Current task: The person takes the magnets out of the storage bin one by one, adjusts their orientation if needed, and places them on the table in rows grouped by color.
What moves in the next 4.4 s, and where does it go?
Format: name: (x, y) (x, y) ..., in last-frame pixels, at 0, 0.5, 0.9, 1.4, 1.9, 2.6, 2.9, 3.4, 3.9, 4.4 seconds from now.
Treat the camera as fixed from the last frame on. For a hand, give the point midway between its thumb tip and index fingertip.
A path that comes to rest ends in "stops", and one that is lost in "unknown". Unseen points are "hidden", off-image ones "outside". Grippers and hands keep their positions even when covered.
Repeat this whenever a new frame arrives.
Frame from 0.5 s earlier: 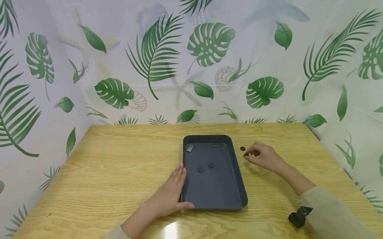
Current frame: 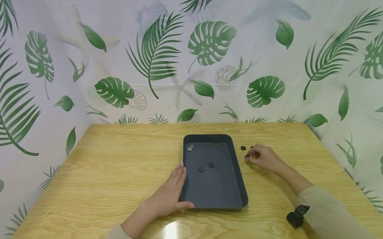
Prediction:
right hand: (248, 155) (248, 158) (248, 157) (247, 154) (241, 154) (230, 155) (226, 155) (215, 156) (207, 158) (206, 164)

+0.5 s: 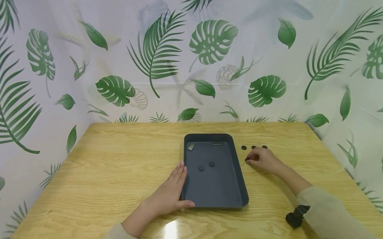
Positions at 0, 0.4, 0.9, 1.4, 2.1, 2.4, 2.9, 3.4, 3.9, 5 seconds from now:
right hand: (248, 157) (249, 157) (248, 153) (242, 154) (231, 155) (227, 154) (216, 155) (207, 157) (207, 163) (206, 167)

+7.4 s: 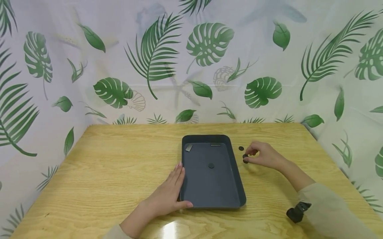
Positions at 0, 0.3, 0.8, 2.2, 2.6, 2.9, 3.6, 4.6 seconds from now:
round black magnet: (245, 156) (250, 157) (256, 158) stops
right hand: (247, 155) (251, 156) (257, 156) (255, 155) (250, 155) (248, 154) (240, 157) (227, 157)

